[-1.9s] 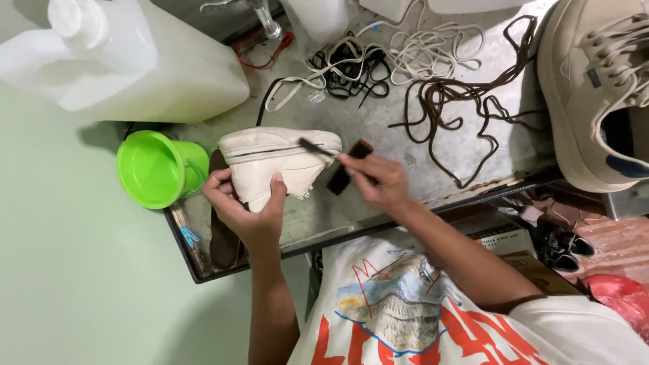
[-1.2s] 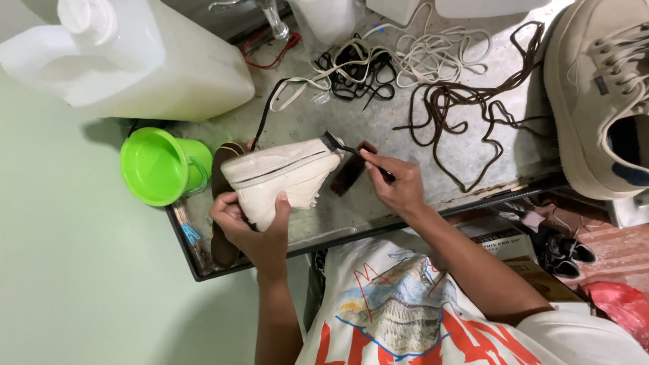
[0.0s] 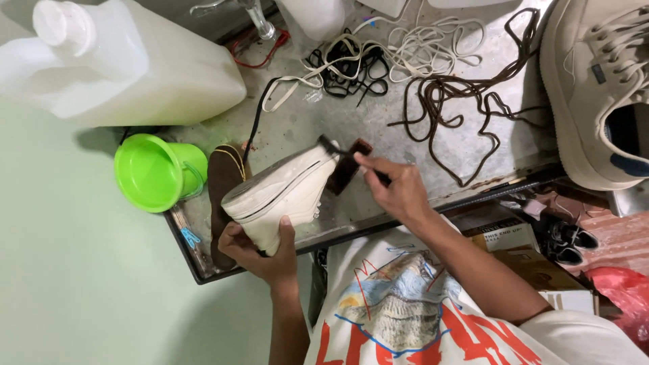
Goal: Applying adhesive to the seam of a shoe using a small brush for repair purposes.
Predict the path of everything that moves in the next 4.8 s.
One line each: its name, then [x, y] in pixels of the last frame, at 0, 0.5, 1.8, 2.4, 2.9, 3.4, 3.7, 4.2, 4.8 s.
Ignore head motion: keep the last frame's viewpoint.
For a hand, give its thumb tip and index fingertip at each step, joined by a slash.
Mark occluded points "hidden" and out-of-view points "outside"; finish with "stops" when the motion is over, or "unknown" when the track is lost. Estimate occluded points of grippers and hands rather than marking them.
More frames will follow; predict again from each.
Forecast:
white sneaker with black stripe: [281, 195] [276, 194] [292, 183] [291, 179] [287, 174] [283, 165] [279, 166] [277, 172] [282, 187]
small black toothbrush-style brush: [353, 158] [355, 162] [316, 170] [353, 151] [349, 147] [320, 146] [339, 143] [314, 140] [353, 152]
left hand: [288, 218]/[238, 229] [282, 219]/[233, 227] [308, 194]/[261, 191] [308, 194]/[265, 188] [301, 190]/[258, 183] [295, 183]/[249, 175] [292, 181]/[245, 176] [289, 185]/[241, 181] [290, 209]/[241, 209]
right hand: [366, 171]/[355, 159] [353, 182]/[345, 173] [341, 175]/[337, 168] [380, 156]/[378, 152] [362, 147]/[356, 153] [338, 150]/[334, 145] [348, 146]/[343, 144] [330, 144]/[322, 143] [366, 160]/[360, 159]

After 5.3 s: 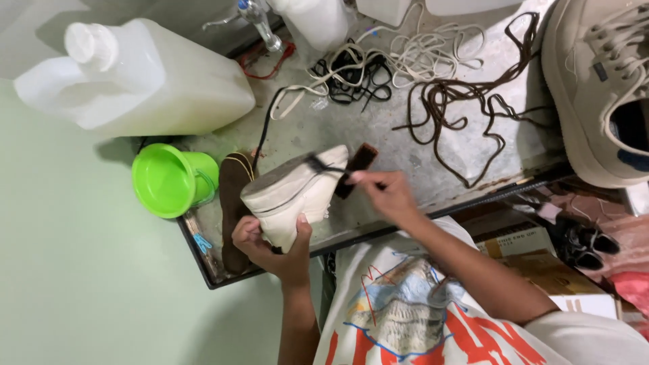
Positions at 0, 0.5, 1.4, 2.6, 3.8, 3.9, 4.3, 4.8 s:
white sneaker with black stripe: [292, 196] [290, 193] [286, 191] [310, 198] [321, 202] [322, 199] [321, 198] [307, 202]
small black toothbrush-style brush: [343, 172] [349, 167] [364, 164] [385, 190] [369, 205] [356, 213] [357, 213] [368, 176]
left hand: [302, 217]/[256, 226] [298, 214]/[249, 221] [297, 210]/[247, 208] [362, 249]/[311, 187] [361, 238]/[332, 199] [361, 237]/[330, 196] [358, 236]/[327, 198] [323, 253]/[287, 217]
right hand: [358, 177]/[350, 174] [359, 172]/[355, 170] [375, 168]/[371, 167] [378, 186]/[416, 189] [359, 210]/[395, 198] [348, 217]/[383, 202] [343, 221]/[372, 208] [365, 177]/[385, 176]

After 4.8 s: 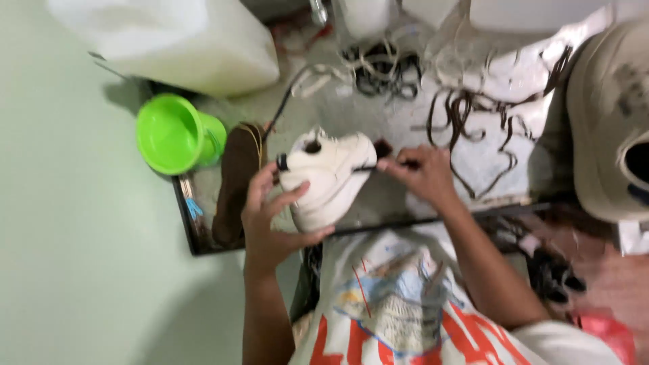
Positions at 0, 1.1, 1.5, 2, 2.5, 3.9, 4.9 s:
white sneaker with black stripe: [324, 177] [313, 175] [314, 173] [311, 175] [314, 177] [309, 181] [308, 182]
small black toothbrush-style brush: [383, 166] [372, 181] [360, 190] [386, 162] [377, 160] [369, 160] [340, 181]
left hand: [330, 231]/[302, 187] [304, 230]/[275, 189] [308, 227]/[278, 183] [304, 230]/[274, 190] [307, 235]/[279, 195] [295, 237]/[274, 202] [301, 234]/[277, 201]
right hand: [380, 166]/[399, 170] [364, 179]/[386, 180] [352, 189]/[376, 188] [382, 160]/[401, 167] [369, 158]/[391, 164] [362, 160]/[385, 163] [331, 181]/[357, 179]

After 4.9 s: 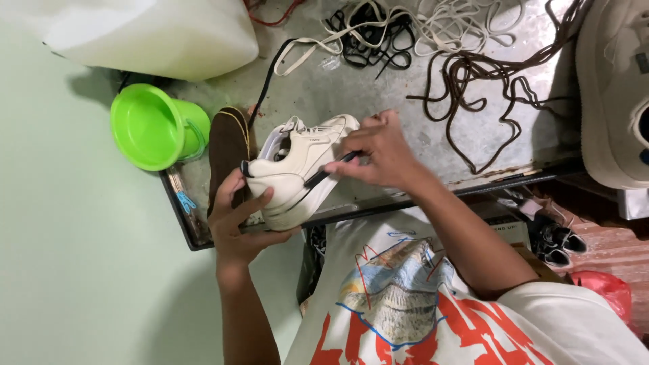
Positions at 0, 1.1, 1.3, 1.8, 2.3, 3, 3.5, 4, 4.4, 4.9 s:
white sneaker with black stripe: [298, 170] [307, 163] [309, 161] [308, 158] [306, 162] [308, 169] [306, 171] stops
small black toothbrush-style brush: [333, 167] [342, 182] [366, 164] [350, 190] [364, 159] [380, 153] [355, 179] [375, 149] [374, 149] [360, 163]
left hand: [296, 224]/[267, 193] [311, 219]/[275, 184] [315, 216]/[276, 179] [314, 208]/[273, 170] [313, 221]/[270, 185] [315, 223]/[266, 190] [314, 236]/[272, 202] [309, 238]/[273, 205] [307, 237]/[274, 208] [303, 243]/[273, 211]
right hand: [323, 167]/[350, 164] [332, 182]/[354, 185] [360, 165]/[376, 168] [343, 188]/[368, 187] [360, 157]/[376, 166] [377, 149]/[395, 160] [350, 178]/[370, 181] [374, 149]/[391, 151] [367, 150]/[385, 149] [350, 162]/[369, 163]

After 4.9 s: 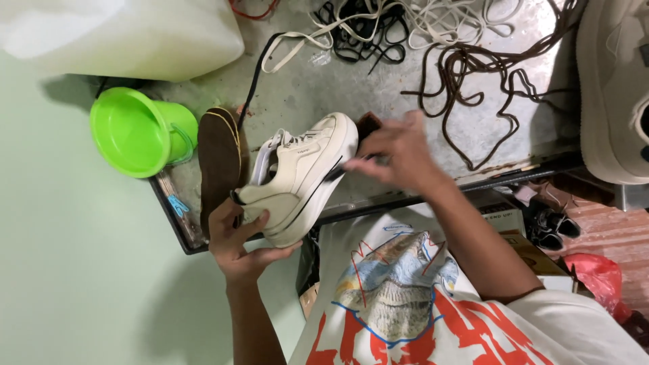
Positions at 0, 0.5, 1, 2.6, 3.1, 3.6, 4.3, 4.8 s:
white sneaker with black stripe: [298, 178] [298, 176] [298, 176] [300, 151] [322, 125] [339, 100] [326, 120] [292, 131]
small black toothbrush-style brush: [353, 164] [376, 135] [334, 174] outside outside [618, 75] [356, 123] [340, 125]
left hand: [297, 248]/[264, 218] [300, 242]/[266, 215] [296, 246]/[264, 216] [292, 192]/[266, 153] [305, 187]/[302, 110] [367, 125]/[303, 110] [349, 144]/[292, 129] [313, 146]/[251, 146]
right hand: [342, 164]/[362, 163] [372, 135]/[389, 136] [326, 176]/[349, 174] outside outside unknown

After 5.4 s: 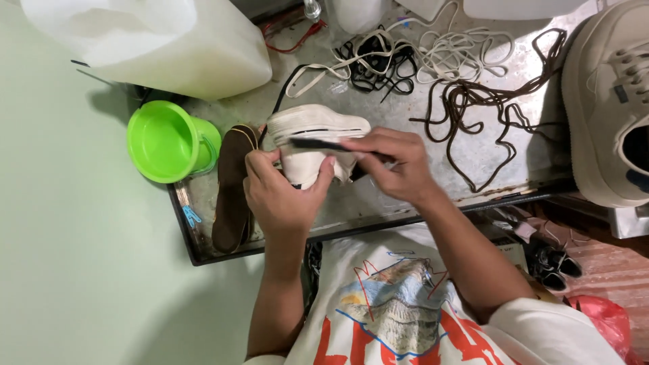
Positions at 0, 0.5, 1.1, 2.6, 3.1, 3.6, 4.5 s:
white sneaker with black stripe: [314, 142] [309, 154] [313, 175] [313, 189] [313, 187] [309, 187] [304, 176]
small black toothbrush-style brush: [330, 146] [326, 157] [362, 156] [383, 135] [376, 134] [373, 137] [382, 142]
left hand: [330, 158]/[276, 157] [317, 174]/[239, 141] [317, 209]/[242, 182] [314, 224]/[244, 215] [316, 221]/[247, 210] [314, 223]/[244, 211] [303, 209]/[236, 192]
right hand: [353, 149]/[344, 143] [348, 156]/[342, 150] [367, 154]/[369, 152] [388, 135]/[398, 137] [379, 134]/[390, 137] [380, 136]/[391, 138] [392, 140]/[403, 138]

